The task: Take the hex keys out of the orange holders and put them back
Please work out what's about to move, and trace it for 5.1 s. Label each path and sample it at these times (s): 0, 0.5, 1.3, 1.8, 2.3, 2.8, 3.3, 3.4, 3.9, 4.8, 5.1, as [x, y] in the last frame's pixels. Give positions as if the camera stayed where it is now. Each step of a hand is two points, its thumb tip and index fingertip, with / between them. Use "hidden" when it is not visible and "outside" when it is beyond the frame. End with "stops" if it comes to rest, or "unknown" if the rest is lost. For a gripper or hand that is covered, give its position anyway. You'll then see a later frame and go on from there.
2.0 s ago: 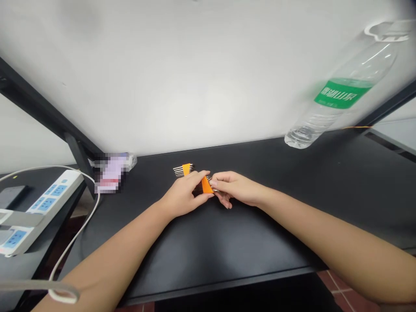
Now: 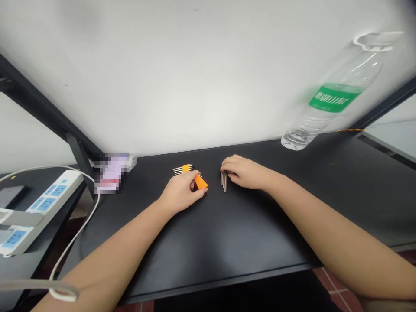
bunch of silver hex keys: [224, 180] [218, 187] [220, 184] [219, 184] [218, 183] [216, 182] [216, 179] [215, 179] [213, 183] [217, 180] [214, 179]
left hand: [205, 189]/[201, 182] [209, 194]/[208, 172] [205, 189]/[202, 173] [205, 189]/[203, 173] [204, 189]/[203, 173] [201, 187]/[202, 170] [201, 186]/[199, 169] [201, 186]/[199, 170] [203, 188]/[201, 171] stops
right hand: [231, 175]/[219, 174] [224, 182]/[214, 177] [222, 169]/[225, 175] [227, 187]/[218, 175] [228, 184]/[222, 182] [229, 186]/[227, 186] [228, 178]/[225, 181] [228, 177]/[223, 181] [216, 184]/[215, 183] [230, 184]/[229, 186] [227, 177]/[224, 180]

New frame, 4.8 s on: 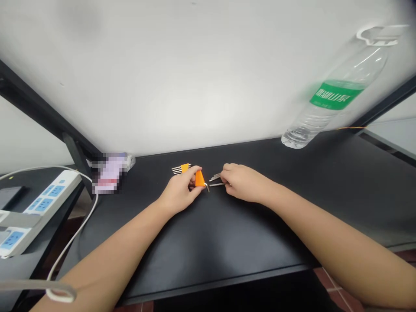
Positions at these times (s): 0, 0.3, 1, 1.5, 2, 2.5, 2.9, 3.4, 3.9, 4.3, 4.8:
bunch of silver hex keys: [216, 179] [213, 178] [212, 179] [212, 181] [217, 179] [211, 181] [210, 182] [209, 183] [209, 185] [210, 187] [205, 186]
left hand: [202, 187]/[203, 171] [202, 187]/[203, 172] [205, 189]/[202, 174] [206, 190]/[204, 175] [206, 190]/[204, 177] [207, 192]/[205, 178] [207, 192]/[205, 180] [207, 193]/[205, 179] [208, 194]/[206, 181] [209, 194]/[207, 183] [207, 193]/[206, 177]
right hand: [229, 183]/[228, 186] [226, 177]/[223, 180] [225, 177]/[219, 181] [222, 181]/[217, 180] [232, 183]/[232, 185] [223, 180]/[217, 183] [222, 180]/[218, 184] [223, 180]/[217, 183] [221, 181]/[216, 186] [211, 189]/[210, 187] [226, 176]/[222, 177]

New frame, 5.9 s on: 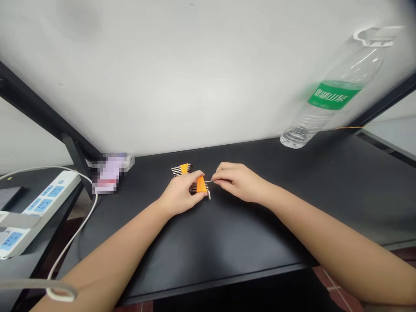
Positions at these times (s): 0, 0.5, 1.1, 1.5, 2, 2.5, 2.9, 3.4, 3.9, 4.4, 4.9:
left hand: [204, 193]/[205, 177] [206, 195]/[205, 181] [207, 196]/[207, 181] [207, 195]/[206, 180] [206, 195]/[206, 179] [206, 194]/[205, 179] [208, 196]/[207, 186] stops
right hand: [219, 181]/[213, 184] [216, 185]/[215, 183] [219, 182]/[214, 181] [229, 174]/[224, 174] [231, 185]/[231, 187] [222, 182]/[218, 185] [214, 184]/[210, 186] [227, 174]/[223, 174] [230, 183]/[230, 185] [221, 183]/[219, 187] [221, 180]/[215, 185]

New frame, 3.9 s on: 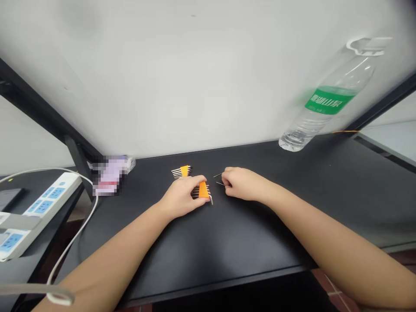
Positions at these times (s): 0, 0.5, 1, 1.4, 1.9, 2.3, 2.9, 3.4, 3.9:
right hand: [229, 185]/[229, 187] [221, 185]/[219, 189] [220, 182]/[215, 187] [209, 188]/[210, 186] [221, 175]/[218, 176] [230, 181]/[230, 183] [222, 184]/[220, 188] [208, 185]/[211, 182] [206, 186]/[207, 186]

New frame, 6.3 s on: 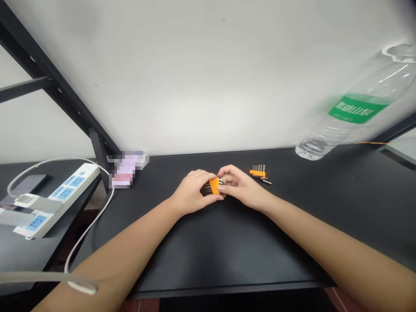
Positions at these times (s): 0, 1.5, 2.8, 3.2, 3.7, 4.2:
left hand: [223, 199]/[218, 181] [220, 192]/[214, 179] [218, 198]/[214, 185] [216, 196]/[212, 184] [217, 192]/[212, 177] [221, 197]/[216, 183]
right hand: [220, 187]/[219, 178] [216, 186]/[217, 177] [221, 184]/[224, 183] [229, 180]/[231, 180] [233, 186]/[230, 183] [219, 189]/[220, 195]

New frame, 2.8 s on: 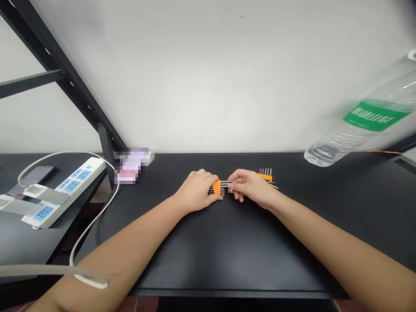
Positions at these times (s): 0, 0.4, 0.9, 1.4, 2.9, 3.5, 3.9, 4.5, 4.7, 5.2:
orange hex key holder: [216, 187] [215, 184] [214, 181] [219, 184] [215, 183] [216, 184] [215, 184] [217, 183] [215, 181] [211, 178]
bunch of silver hex keys: [225, 185] [228, 184] [229, 185] [226, 183] [228, 181] [226, 179] [225, 178] [229, 177] stops
left hand: [223, 198]/[219, 185] [221, 197]/[217, 184] [222, 193]/[218, 178] [227, 198]/[221, 183] [222, 195]/[217, 184] [223, 195]/[218, 182] [223, 194]/[219, 182] [224, 195]/[219, 182] [221, 193]/[216, 179] [217, 188]/[214, 173]
right hand: [227, 185]/[230, 184] [235, 181]/[237, 181] [238, 188]/[235, 184] [225, 190]/[225, 196] [235, 185]/[243, 188] [236, 184]/[233, 186] [234, 182]/[229, 182] [225, 190]/[223, 195] [227, 187]/[231, 195] [235, 181]/[234, 176]

